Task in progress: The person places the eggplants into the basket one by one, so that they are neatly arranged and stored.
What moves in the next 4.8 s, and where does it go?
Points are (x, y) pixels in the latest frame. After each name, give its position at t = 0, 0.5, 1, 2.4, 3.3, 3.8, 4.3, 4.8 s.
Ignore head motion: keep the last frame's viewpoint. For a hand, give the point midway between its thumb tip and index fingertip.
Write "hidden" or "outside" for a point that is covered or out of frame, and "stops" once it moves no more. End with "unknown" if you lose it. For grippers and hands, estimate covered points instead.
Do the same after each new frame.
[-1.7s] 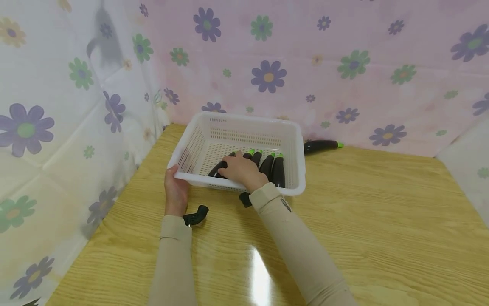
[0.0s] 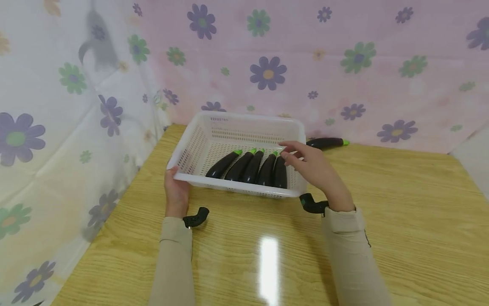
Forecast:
dark purple eggplant with green stem: (326, 143) (326, 143) (326, 143) (322, 149) (316, 155) (310, 154) (310, 153) (315, 145)
right hand: (285, 150) (310, 137) (316, 137) (317, 146) (316, 152) (311, 155) (313, 148) (324, 141)

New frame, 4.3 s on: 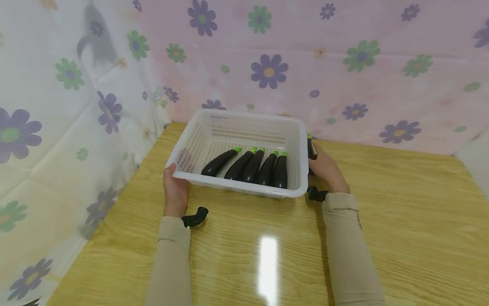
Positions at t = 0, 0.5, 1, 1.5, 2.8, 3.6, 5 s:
dark purple eggplant with green stem: (311, 153) (316, 145) (336, 128) (337, 115) (310, 117) (276, 125) (227, 146)
right hand: (314, 147) (326, 141) (349, 122) (351, 113) (313, 114) (274, 126) (225, 146)

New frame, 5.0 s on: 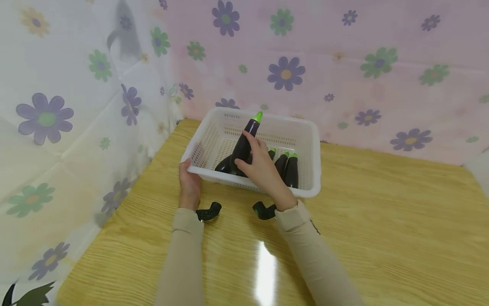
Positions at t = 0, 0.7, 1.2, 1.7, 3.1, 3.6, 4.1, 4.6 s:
dark purple eggplant with green stem: (245, 144) (229, 140) (220, 142) (217, 148) (220, 162) (225, 157) stops
right hand: (243, 144) (227, 142) (218, 143) (214, 153) (226, 152) (237, 158) (267, 162) (300, 167)

